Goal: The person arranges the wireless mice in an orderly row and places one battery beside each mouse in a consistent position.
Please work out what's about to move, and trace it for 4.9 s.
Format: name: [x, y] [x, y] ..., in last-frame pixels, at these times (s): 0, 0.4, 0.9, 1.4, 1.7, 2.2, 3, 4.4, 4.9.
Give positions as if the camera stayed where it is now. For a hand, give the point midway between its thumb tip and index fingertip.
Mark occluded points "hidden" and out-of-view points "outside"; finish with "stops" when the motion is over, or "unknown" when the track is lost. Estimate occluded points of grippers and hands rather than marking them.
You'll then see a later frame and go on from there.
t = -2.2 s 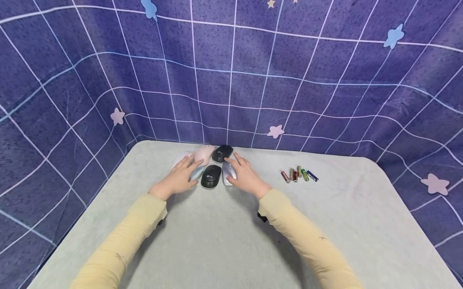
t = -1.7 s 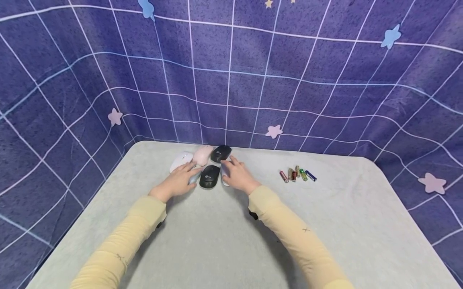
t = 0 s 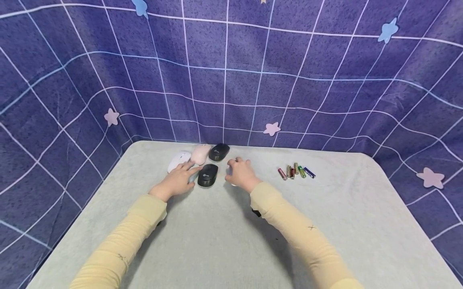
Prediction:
silver wireless mouse: [233, 174] [244, 175] [261, 175] [274, 180] [279, 187] [285, 196] stops
right hand: [223, 170] [232, 169] [248, 169] [261, 173] [266, 181] [272, 190] [276, 192] stops

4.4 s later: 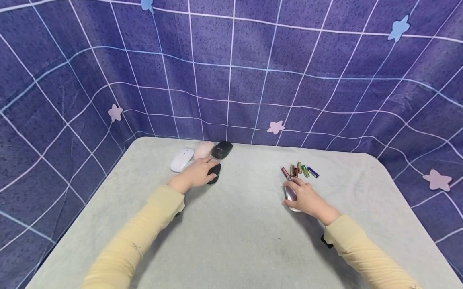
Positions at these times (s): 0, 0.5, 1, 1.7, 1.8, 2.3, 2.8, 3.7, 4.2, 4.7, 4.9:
black mouse with white logo: [213, 173] [216, 172] [217, 172] [218, 171] [218, 171] [219, 175] [222, 180] [248, 184] [261, 190] [264, 195] [264, 196]
left hand: [212, 168] [217, 172] [218, 169] [219, 171] [219, 172] [219, 174] [224, 176] [250, 176] [263, 182] [267, 187] [267, 188]
right hand: [279, 193] [279, 193] [280, 192] [280, 201] [280, 202] [282, 205] stops

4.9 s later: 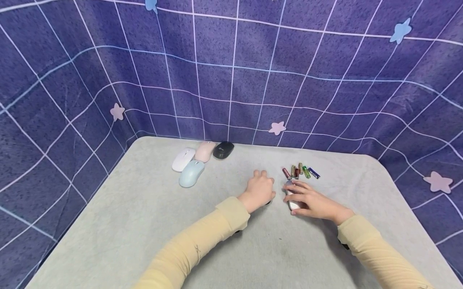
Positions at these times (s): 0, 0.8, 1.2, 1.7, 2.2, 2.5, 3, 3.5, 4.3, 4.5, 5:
left hand: [268, 188] [268, 191] [269, 189] [265, 181] [248, 169] [234, 168] [213, 164] [200, 166] stops

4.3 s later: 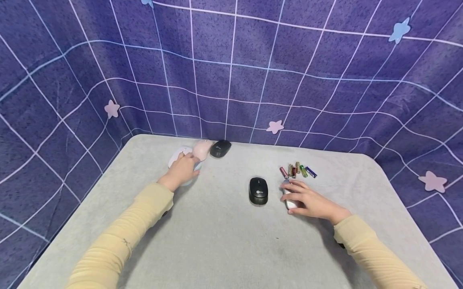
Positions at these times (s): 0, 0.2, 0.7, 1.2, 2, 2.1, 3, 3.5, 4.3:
light blue wireless mouse: [190, 174] [191, 174] [191, 174] [192, 174] [201, 175] hidden hidden hidden hidden
left hand: [195, 165] [195, 165] [195, 165] [196, 165] [204, 166] [207, 166] [225, 173] [228, 178] [228, 179]

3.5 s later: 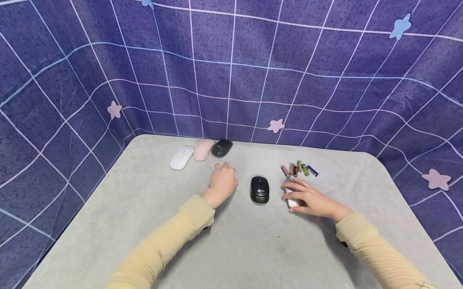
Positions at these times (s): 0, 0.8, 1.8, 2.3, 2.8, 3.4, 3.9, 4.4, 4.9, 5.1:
left hand: [229, 177] [229, 179] [231, 179] [223, 168] [200, 154] [188, 148] [186, 151] stops

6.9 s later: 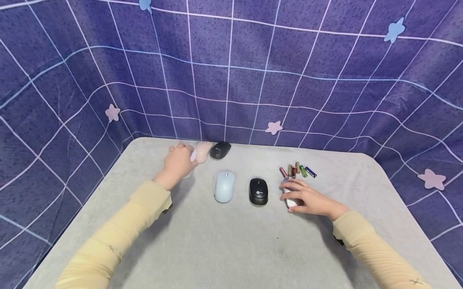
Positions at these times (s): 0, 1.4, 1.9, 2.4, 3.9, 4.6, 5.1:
white wireless mouse: [189, 162] [210, 190] [218, 201] [221, 213] [223, 224] stops
left hand: [190, 155] [211, 180] [219, 192] [220, 204] [224, 213] [225, 213] [222, 218]

